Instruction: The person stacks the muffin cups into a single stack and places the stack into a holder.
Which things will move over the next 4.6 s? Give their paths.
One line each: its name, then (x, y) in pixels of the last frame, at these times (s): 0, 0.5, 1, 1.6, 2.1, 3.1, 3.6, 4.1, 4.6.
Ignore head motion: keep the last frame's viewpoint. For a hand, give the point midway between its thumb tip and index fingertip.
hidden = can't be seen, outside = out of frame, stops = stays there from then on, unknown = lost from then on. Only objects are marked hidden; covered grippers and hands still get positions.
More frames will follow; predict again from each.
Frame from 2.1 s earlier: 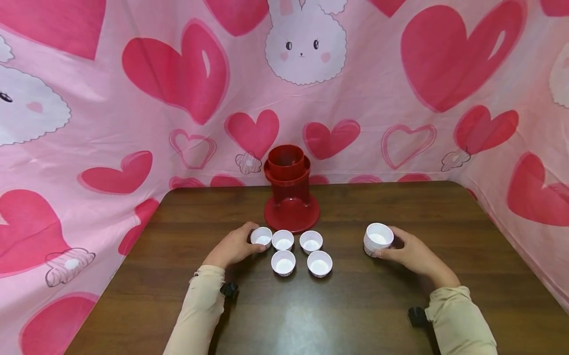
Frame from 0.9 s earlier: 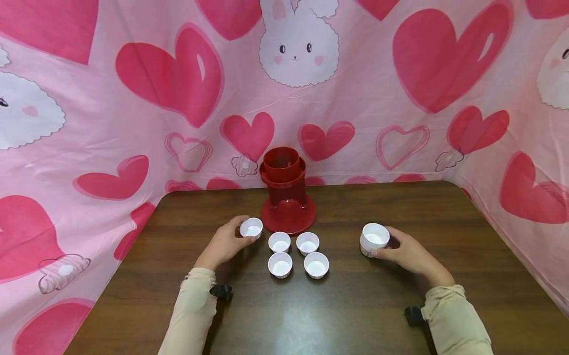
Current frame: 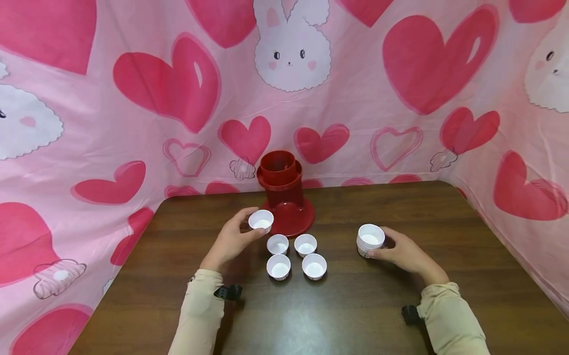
white muffin cup: (261, 222) (290, 220) (340, 227) (363, 231) (374, 232) stops
left hand: (261, 222) (292, 220) (342, 226) (365, 231) (375, 231) (359, 245) (288, 255) (277, 268) (278, 275)

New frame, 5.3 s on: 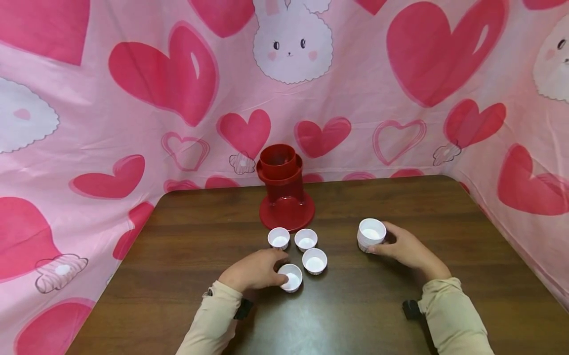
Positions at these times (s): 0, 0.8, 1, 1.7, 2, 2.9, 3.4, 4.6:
white muffin cup: (290, 278) (291, 275) (287, 268) (283, 252) (290, 244) (323, 221) (346, 218) (368, 219)
left hand: (288, 275) (290, 278) (290, 269) (289, 252) (294, 245) (326, 221) (349, 217) (369, 219)

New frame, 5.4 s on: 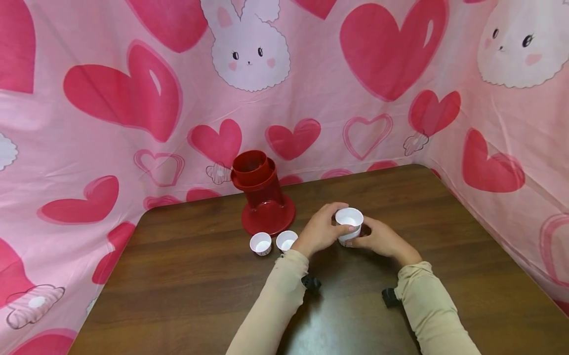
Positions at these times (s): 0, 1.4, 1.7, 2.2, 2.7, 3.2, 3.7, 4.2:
white muffin cup: (260, 244) (260, 244) (260, 244) (257, 242) (257, 232) (275, 231) (316, 215) (334, 216)
left hand: (352, 219) (324, 220) (275, 225) (261, 243) (262, 230) (280, 231) (322, 217) (339, 215)

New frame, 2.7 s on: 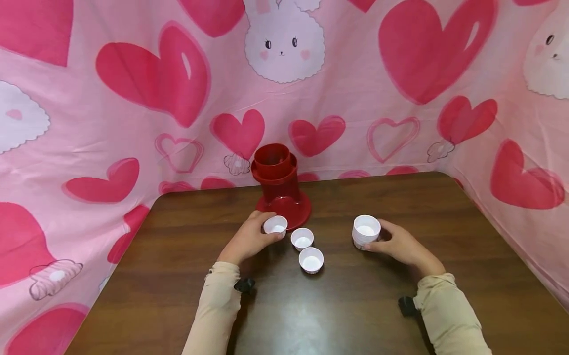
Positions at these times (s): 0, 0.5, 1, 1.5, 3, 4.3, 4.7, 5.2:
white muffin cup: (276, 228) (297, 229) (341, 216) (358, 219) (370, 224) stops
left hand: (279, 227) (300, 229) (345, 219) (362, 218) (375, 224) (341, 223) (305, 234) (306, 239)

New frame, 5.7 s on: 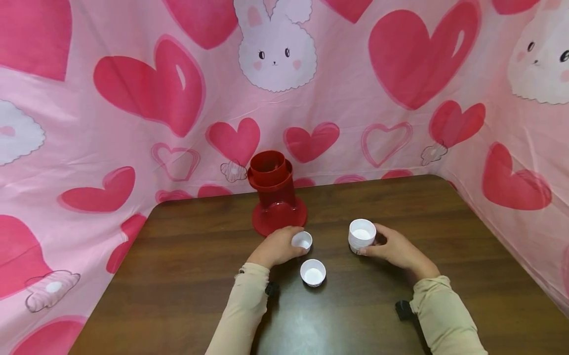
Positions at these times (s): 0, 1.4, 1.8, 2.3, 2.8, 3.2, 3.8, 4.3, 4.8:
white muffin cup: (302, 243) (353, 224) (361, 224) (365, 227) stops
left hand: (305, 243) (359, 222) (367, 222) (372, 226) (369, 229) (369, 230) (348, 241) (321, 271) (320, 270)

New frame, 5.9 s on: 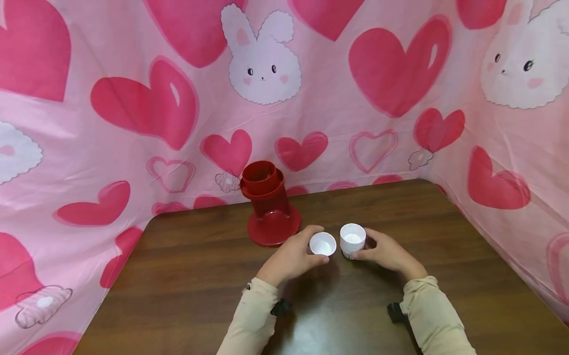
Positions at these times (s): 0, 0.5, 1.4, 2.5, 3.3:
white muffin cup: (323, 246) (336, 226) (351, 226) (353, 235) (346, 235)
left hand: (327, 246) (339, 227) (354, 226) (358, 235) (348, 235)

